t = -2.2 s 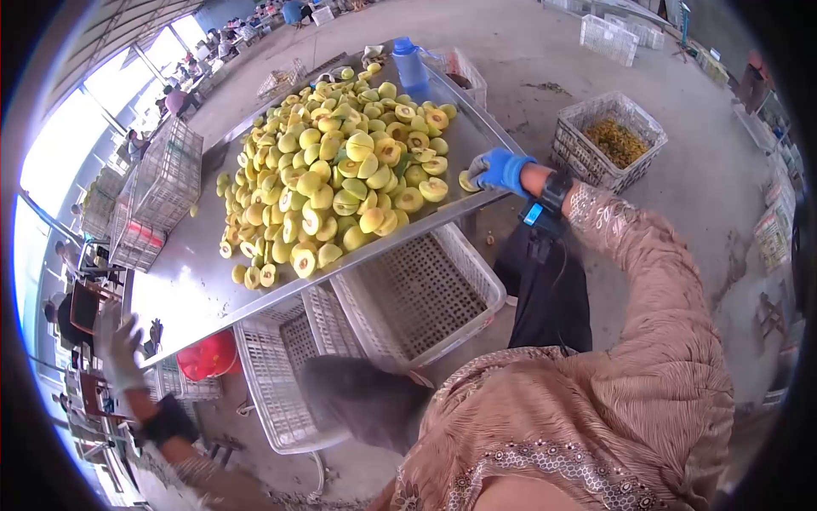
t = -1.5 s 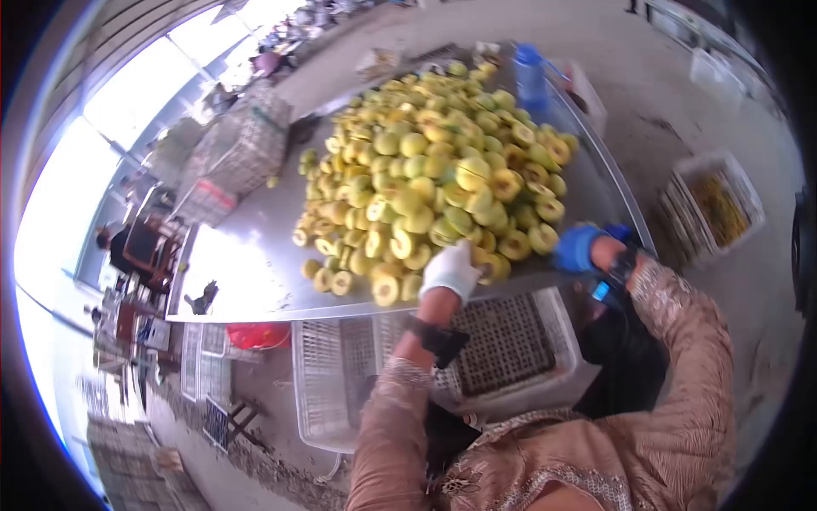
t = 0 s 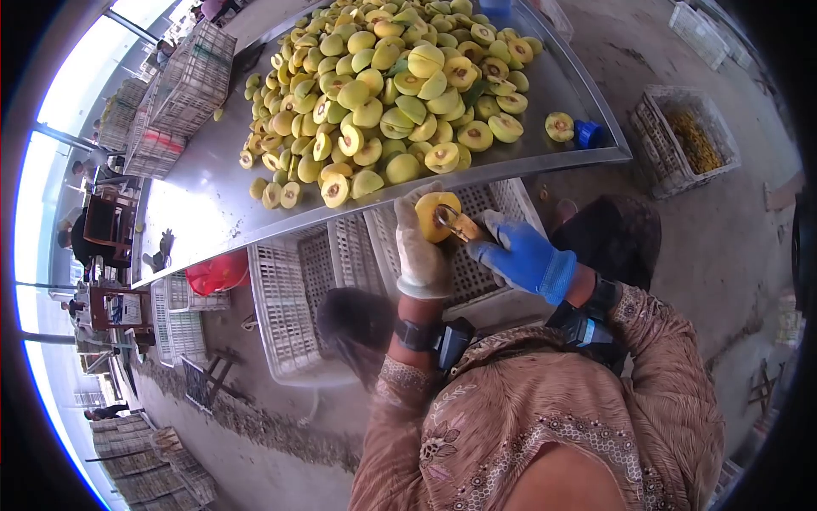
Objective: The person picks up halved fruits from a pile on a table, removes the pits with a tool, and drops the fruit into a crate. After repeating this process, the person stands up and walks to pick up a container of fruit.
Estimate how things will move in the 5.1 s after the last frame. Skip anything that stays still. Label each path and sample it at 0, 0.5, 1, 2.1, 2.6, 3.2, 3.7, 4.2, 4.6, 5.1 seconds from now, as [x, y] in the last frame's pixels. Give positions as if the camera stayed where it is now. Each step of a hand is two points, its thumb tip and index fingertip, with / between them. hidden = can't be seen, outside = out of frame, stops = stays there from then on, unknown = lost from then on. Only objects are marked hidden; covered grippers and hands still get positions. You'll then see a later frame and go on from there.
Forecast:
wooden-handled pitting tool: [460, 225] [460, 229] [459, 232] [476, 248] [448, 227] [447, 229] [446, 234] [461, 238] [465, 240] [468, 228]
golden-yellow peach half: [437, 215] [442, 216] [443, 215] [299, 293] hidden hidden hidden hidden hidden hidden
yellow peach half: [334, 190] [334, 190] [334, 190] [333, 185] [351, 200] [415, 215] [434, 218] [417, 210] hidden hidden
left hand: [391, 202]/[431, 190] [402, 196]/[434, 196] [411, 179]/[441, 191] [344, 189]/[314, 175] [338, 196]/[342, 188] [382, 196]/[400, 183] [389, 199]/[424, 199] [370, 188]/[409, 187] [316, 215]/[280, 210] [361, 168]/[351, 161]
right hand: [470, 248]/[475, 235] [470, 256]/[481, 236] [460, 255]/[454, 230] [481, 265]/[489, 260] [451, 249]/[452, 245] [448, 252]/[457, 233] [452, 259]/[461, 237] [472, 243]/[474, 270] [466, 253]/[475, 260] [464, 246]/[471, 251]

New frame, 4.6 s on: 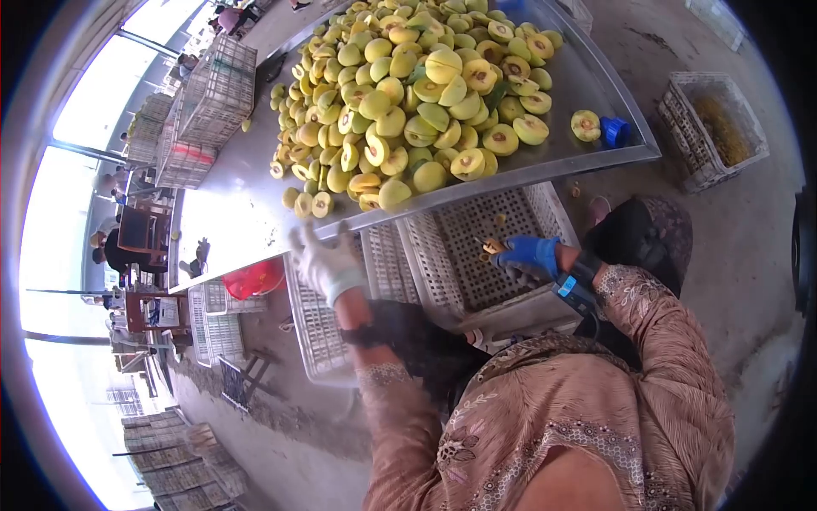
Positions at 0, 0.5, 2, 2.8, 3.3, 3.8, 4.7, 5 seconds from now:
wooden-handled pitting tool: [493, 247] [494, 237] [482, 232] [468, 229] [459, 238] [462, 244] [452, 270] [479, 260]
yellow-green peach half: [394, 195] [386, 187] [460, 219] [447, 219] [437, 230] [446, 220] [431, 244] [344, 262]
left hand: [345, 227]/[309, 224] [386, 180]/[376, 173] [440, 203]/[432, 205] [431, 184]/[453, 183] [432, 197]/[446, 194] [431, 191]/[434, 191] [405, 222]/[423, 215] [328, 240]/[326, 242]
right hand: [494, 260]/[503, 267] [490, 255]/[498, 260] [477, 252]/[476, 234] [467, 254]/[469, 257] [460, 269]/[466, 272] [465, 273]/[469, 281] [451, 288]/[457, 306] [485, 281]/[488, 270]

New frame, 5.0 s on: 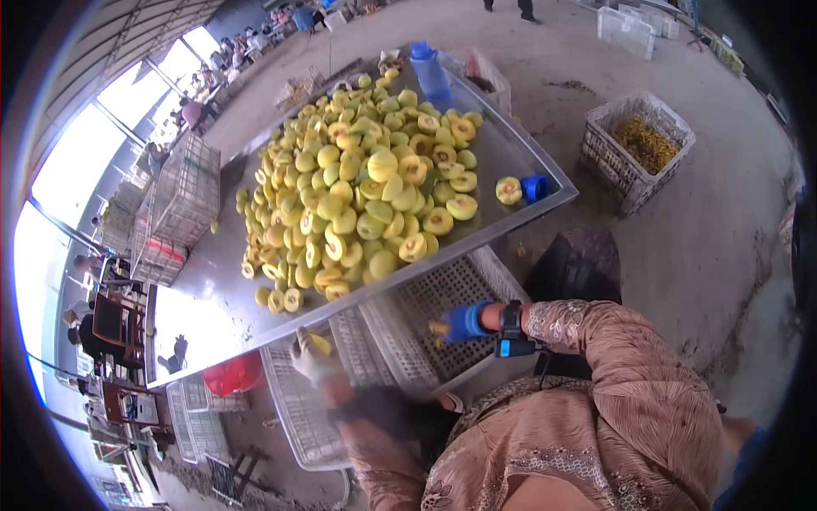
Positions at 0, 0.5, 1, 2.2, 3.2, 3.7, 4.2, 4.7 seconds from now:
wooden-handled pitting tool: [438, 328] [465, 306] [472, 283] [433, 313] [417, 314] [451, 334] [458, 303] [422, 285]
yellow peach half: [412, 247] [412, 247] [393, 248] [413, 306] [402, 300] hidden hidden hidden
yellow-green peach half: [382, 264] [382, 264] [382, 264] [382, 264] [382, 264] [382, 264] [382, 254] [381, 281]
left hand: [303, 326]/[301, 329] [415, 244]/[385, 237] [395, 237]/[387, 238] [386, 273]/[409, 287] [370, 282]/[395, 282] [321, 305]/[298, 306] [391, 249]/[366, 249] [347, 271]/[376, 261]
right hand: [447, 345]/[448, 336] [475, 321]/[480, 312] [472, 300]/[471, 292] [444, 337]/[446, 325] [427, 327]/[438, 340] [458, 346]/[462, 340] [464, 319]/[468, 315] [427, 305]/[426, 297]

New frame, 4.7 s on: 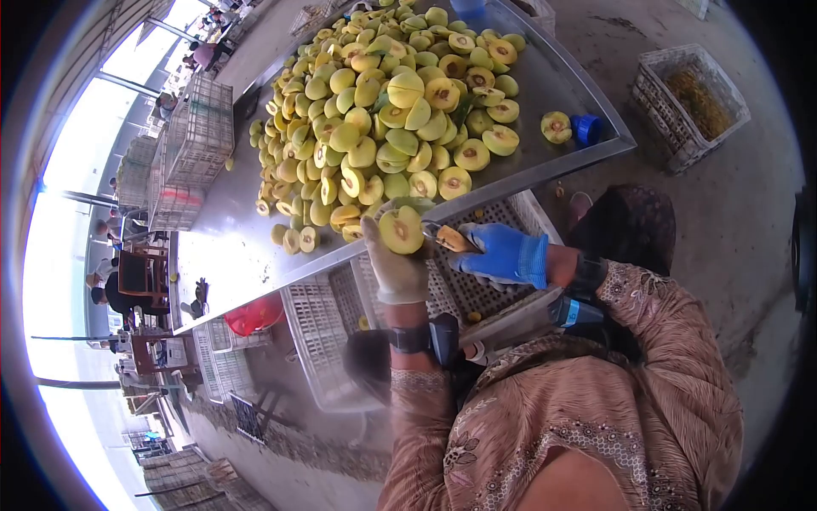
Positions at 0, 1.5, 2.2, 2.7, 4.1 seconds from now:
wooden-handled pitting tool: [449, 238] [460, 254] [466, 260] [455, 270] [501, 249]
yellow-green peach half: [401, 230] [434, 246] [445, 245] [438, 243] hidden
left hand: [360, 219]/[395, 206] [407, 227]/[424, 223] [421, 222]/[425, 213] [403, 225]/[436, 219] [466, 185]/[434, 173]
right hand: [454, 264]/[454, 251] [470, 286]/[469, 273] [475, 291]/[488, 295] [463, 299]/[453, 288] [505, 273]/[516, 268]

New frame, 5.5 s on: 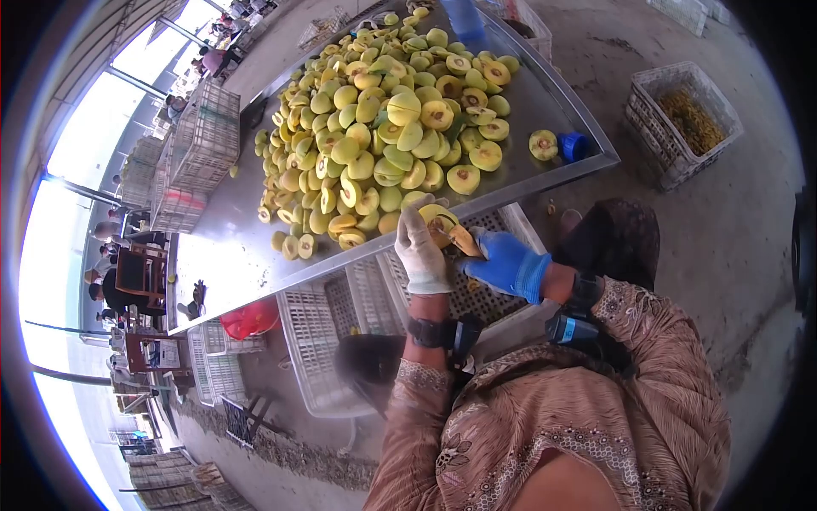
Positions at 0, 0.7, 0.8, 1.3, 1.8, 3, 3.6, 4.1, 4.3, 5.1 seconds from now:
wooden-handled pitting tool: [461, 238] [450, 264] [445, 261] [476, 282] [494, 275] [473, 228] [458, 250] [462, 261] [459, 263] [456, 276]
yellow peach half with red pit: [437, 224] [438, 241] [430, 240] [324, 292] hidden hidden hidden hidden hidden hidden
blemished yellow peach half: [543, 144] [543, 144] [543, 144] [543, 144] [543, 144] [428, 217] [440, 238] [447, 249] [446, 252] [441, 263]
left hand: [404, 210]/[429, 198] [401, 222]/[438, 216] [392, 225]/[428, 216] [314, 279]/[297, 280] [492, 167]/[472, 149] [395, 197]/[428, 189] [407, 221]/[429, 217] [424, 219]/[442, 227] [423, 221]/[441, 232] [411, 242]/[435, 242]
right hand: [460, 263]/[463, 237] [456, 285]/[467, 296] [454, 281]/[462, 291] [483, 301]/[486, 292] [503, 294]/[503, 282] [471, 258]/[473, 239] [460, 277]/[463, 256] [467, 291]/[472, 289] [465, 294]/[469, 294] [461, 296]/[474, 300]

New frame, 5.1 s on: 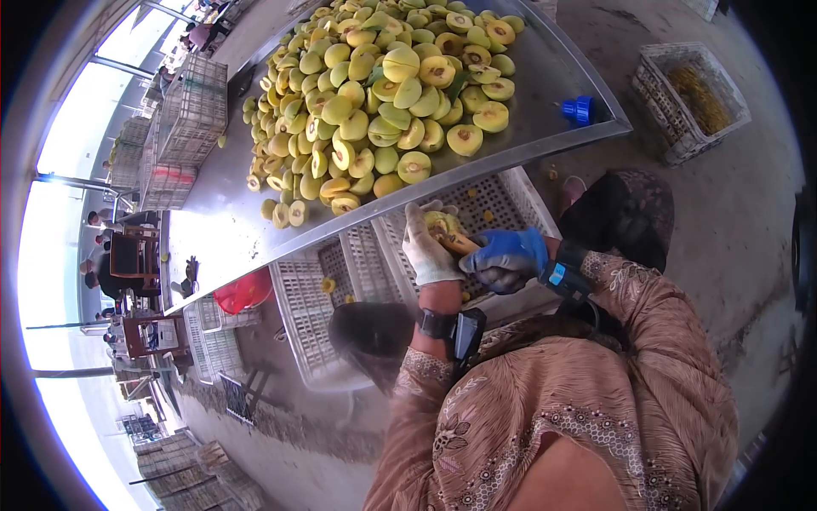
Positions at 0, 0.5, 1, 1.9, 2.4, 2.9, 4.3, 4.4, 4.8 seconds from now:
wooden-handled pitting tool: [460, 243] [476, 241] [479, 229] [491, 199] [470, 209] [463, 221] [480, 231] [483, 234] [455, 246]
blemished yellow peach half: [442, 229] [388, 236] hidden hidden hidden hidden hidden hidden hidden
pale green peach half: [414, 167] [414, 167] [415, 163] [401, 167] [428, 195] [444, 204] [458, 208] [463, 209] [435, 214]
left hand: [409, 205]/[436, 206] [352, 225]/[375, 213] [425, 171]/[398, 163] [394, 159]/[402, 153] [396, 179]/[415, 167] [418, 195]/[427, 184] [440, 184]/[446, 185] [447, 184]/[460, 186] [397, 193]/[436, 191]
right hand: [465, 264]/[479, 269] [483, 261]/[486, 244] [480, 251]/[483, 245] [488, 228]/[488, 227] [467, 242]/[467, 220] [466, 261]/[460, 238] [486, 265]/[489, 276] [490, 264]/[502, 279] [462, 272]/[469, 274]

